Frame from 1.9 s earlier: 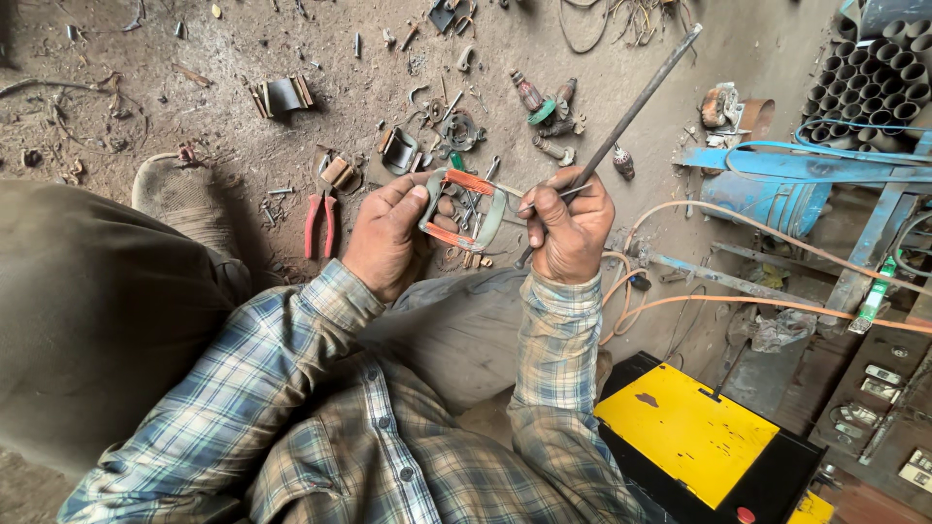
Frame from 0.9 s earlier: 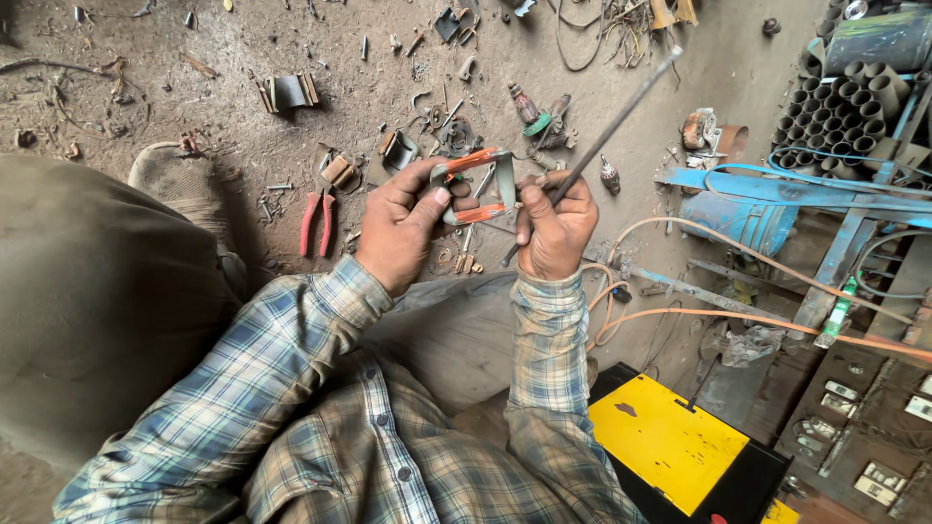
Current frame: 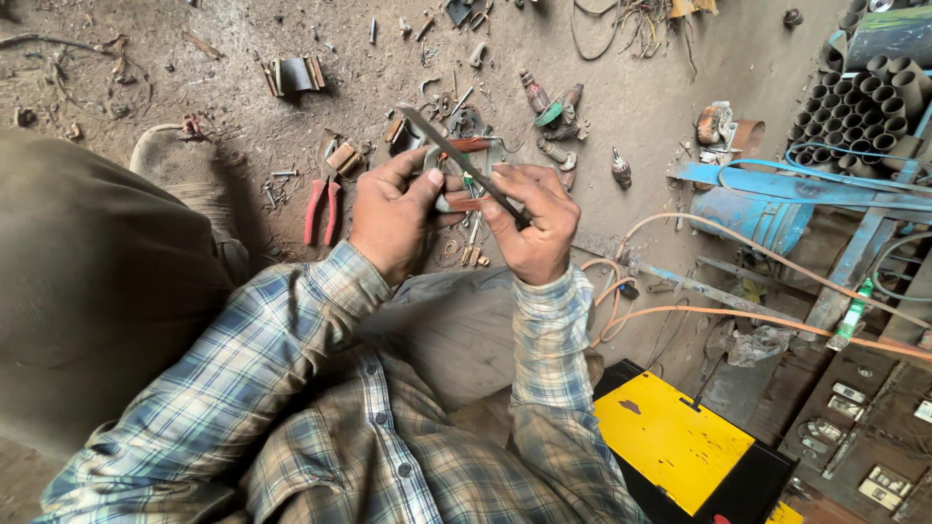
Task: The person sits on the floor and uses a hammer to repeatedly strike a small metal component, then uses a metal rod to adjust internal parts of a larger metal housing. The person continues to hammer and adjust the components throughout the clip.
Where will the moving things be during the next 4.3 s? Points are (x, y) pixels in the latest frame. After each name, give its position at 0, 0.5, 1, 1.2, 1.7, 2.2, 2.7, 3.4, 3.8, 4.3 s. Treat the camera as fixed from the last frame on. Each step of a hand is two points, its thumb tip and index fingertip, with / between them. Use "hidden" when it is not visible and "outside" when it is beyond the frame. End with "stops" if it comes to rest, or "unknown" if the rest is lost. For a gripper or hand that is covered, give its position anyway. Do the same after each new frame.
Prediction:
copper wire coil with orange sleeves: (463, 175) (471, 183) (498, 196) (500, 190) (485, 181) (484, 182) (484, 184) (460, 189) (499, 187) (507, 193)
long thin metal rod: (466, 166) (530, 159) (575, 192) (588, 202) (587, 199) (624, 219) (596, 208) (524, 193) (606, 208) (613, 218)
left hand: (436, 172)/(449, 152) (444, 157)/(464, 166) (459, 176)/(479, 179) (456, 180)/(476, 169) (447, 186)/(465, 165) (446, 188)/(466, 170) (454, 188)/(457, 146) (435, 200)/(420, 190) (447, 192)/(468, 179) (476, 200)/(478, 187)
right hand: (475, 201)/(496, 173) (507, 213)/(513, 194) (556, 195)/(535, 203) (567, 204)/(532, 196) (538, 202)/(522, 189) (554, 219)/(540, 195) (499, 214)/(515, 200) (475, 211)/(499, 190) (538, 193)/(533, 164) (546, 202)/(541, 170)

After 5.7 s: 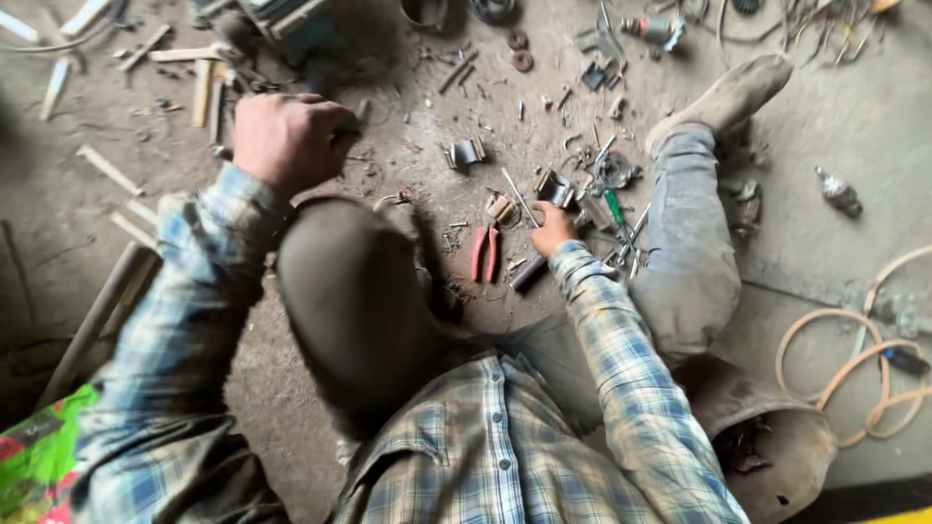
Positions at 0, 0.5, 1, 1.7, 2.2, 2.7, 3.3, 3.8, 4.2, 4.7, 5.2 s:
copper wire coil with orange sleeves: (347, 128) (394, 125) (425, 135) (397, 129) (399, 136) (399, 137) (400, 135) (399, 136) (400, 139) (406, 137) (398, 130)
long thin metal rod: (521, 198) (555, 34) (398, 85) stops
metal hammer with dark handle: (533, 271) (533, 271) (566, 224) (503, 99) (471, 78) (441, 85) (466, 88) (435, 87) (452, 117) (427, 117) (466, 101)
left hand: (355, 132)/(350, 124) (405, 141)/(404, 118) (400, 138)/(423, 106) (399, 149)/(375, 113) (395, 152)/(377, 115) (388, 143)/(375, 106) (393, 154)/(376, 116) (390, 153)/(367, 108) (385, 152)/(382, 116) (393, 153)/(386, 130) (395, 150)/(392, 136)
right hand: (538, 224)/(533, 196) (550, 201)/(577, 177) (553, 232)/(560, 231) (494, 158)/(508, 135) (485, 129)/(493, 108) (466, 135)/(471, 110) (475, 138)/(487, 121) (453, 131)/(463, 119) (468, 153)/(473, 145) (451, 149)/(458, 145) (479, 149)/(483, 136)

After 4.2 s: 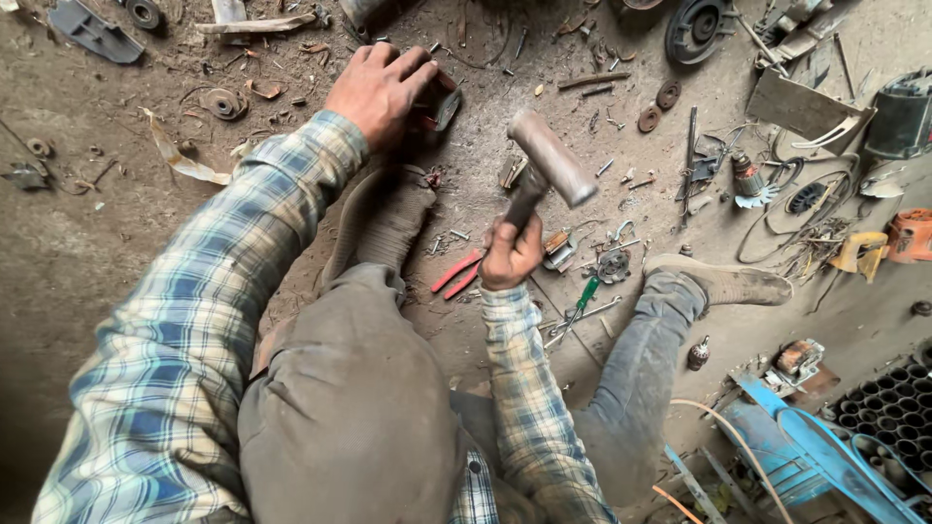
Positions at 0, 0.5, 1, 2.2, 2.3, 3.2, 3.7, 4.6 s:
copper wire coil with orange sleeves: (437, 102) (445, 97) (443, 87) (442, 85) (443, 86) (452, 93) (452, 94) (455, 80)
metal hammer with dark handle: (530, 192) (494, 127) (569, 224) (626, 225) (622, 278) (589, 174) (556, 195) (570, 172)
left hand: (406, 100)/(435, 53) (415, 105)/(426, 65) (422, 110)/(428, 87) (423, 115)/(419, 52) (422, 118)/(419, 56) (428, 115)/(424, 55) (430, 112)/(426, 52) (437, 116)/(428, 43)
right hand: (510, 219)/(518, 198) (487, 167)/(497, 158) (530, 254)/(541, 219) (570, 233)/(580, 203) (543, 228)/(559, 198) (547, 195)/(557, 176) (521, 214)/(531, 200) (539, 195)/(544, 185)

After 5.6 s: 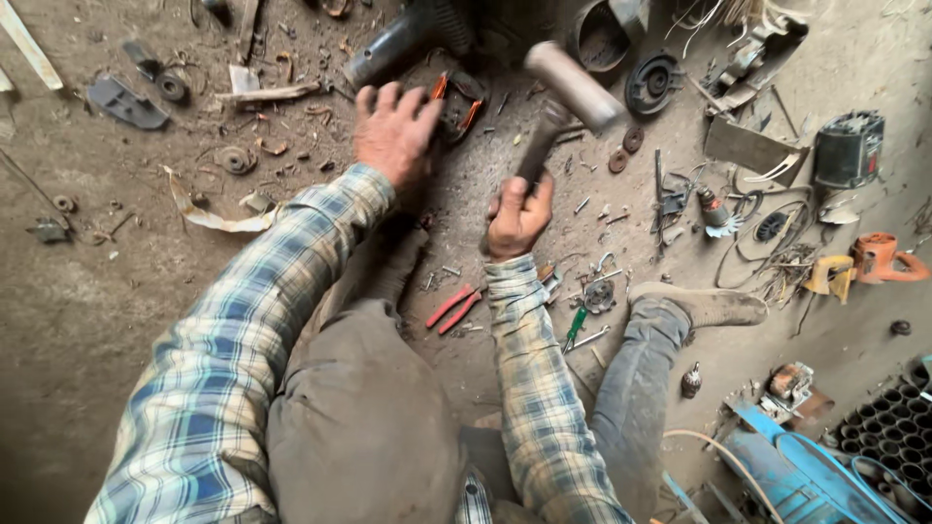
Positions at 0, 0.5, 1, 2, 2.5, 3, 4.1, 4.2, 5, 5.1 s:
copper wire coil with orange sleeves: (454, 108) (438, 140) (438, 144) (426, 141) (427, 145) (668, 417) (625, 462) (622, 462) (620, 448) (620, 457)
metal hammer with dark handle: (542, 141) (548, 165) (555, 187) (462, 152) (480, 148) (566, 501) stops
left hand: (424, 124)/(436, 97) (415, 165)/(426, 153) (418, 165)/(422, 153) (411, 166)/(416, 151) (398, 174)/(414, 161) (622, 415)/(676, 384) (648, 477)/(644, 464) (638, 469)/(639, 460) (631, 466)/(640, 442) (621, 471)/(631, 444)
right hand: (519, 174)/(522, 159) (521, 199)/(526, 188) (521, 216)/(526, 205) (457, 186)/(472, 182) (473, 191)/(478, 179) (708, 507)/(712, 434) (635, 475)/(648, 462) (633, 482)/(650, 465) (611, 463)/(635, 451) (620, 475)/(640, 464)

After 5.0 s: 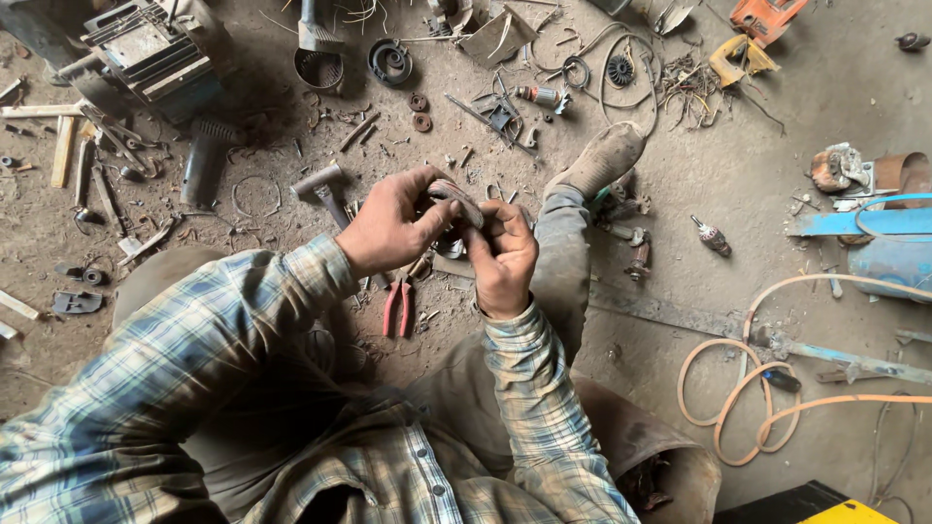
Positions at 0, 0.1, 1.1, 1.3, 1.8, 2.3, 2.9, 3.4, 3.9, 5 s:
copper wire coil with orange sleeves: (453, 211) (454, 214) (453, 231) (447, 220) (445, 209) (445, 204) (455, 206) (293, 179) (318, 198) (318, 193)
metal hammer with dark handle: (335, 211) (335, 211) (335, 211) (335, 211) (335, 211) (335, 211) (335, 211) (360, 227) (365, 202) (368, 172)
left hand: (454, 209)/(457, 195) (451, 216)/(453, 202) (452, 228)/(454, 220) (440, 218)/(451, 203) (456, 249)/(418, 150) (426, 213)/(446, 190) (447, 211)/(448, 175) (301, 197)/(286, 196) (324, 219)/(314, 211) (318, 214)/(313, 207)
right hand: (472, 231)/(481, 211) (476, 229)/(482, 212) (496, 219)/(478, 216) (481, 233)/(469, 215) (477, 226)/(478, 207) (494, 225)/(493, 212) (487, 222)/(480, 199) (386, 253)/(391, 234) (390, 253)/(392, 215) (379, 210)/(378, 192)

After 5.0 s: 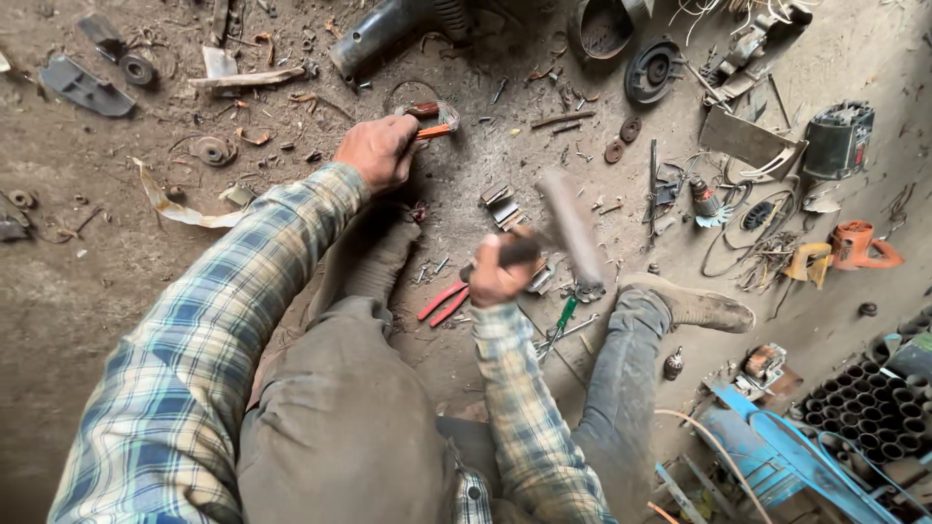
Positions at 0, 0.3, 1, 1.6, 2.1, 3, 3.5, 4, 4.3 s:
copper wire coil with orange sleeves: (428, 121) (436, 130) (416, 100) (407, 127) (404, 129) (417, 190) (402, 107) (406, 115) (408, 122)
metal hammer with dark handle: (539, 243) (501, 196) (462, 187) (482, 188) (454, 160) (491, 158) (491, 158) (493, 161) (547, 184)
left hand: (407, 146)/(409, 134) (416, 155)/(417, 145) (409, 122)/(397, 119) (392, 124)/(400, 127) (391, 128)/(398, 129) (411, 194)/(406, 152) (372, 149)/(359, 84) (378, 139)/(386, 90) (393, 150)/(386, 92)
right hand: (491, 237)/(507, 221) (474, 222)/(489, 214) (456, 231)/(466, 212) (465, 212)/(478, 192) (451, 203)/(463, 185) (447, 200)/(445, 178) (433, 226)/(464, 206) (476, 195)/(472, 176) (518, 204)/(518, 186)

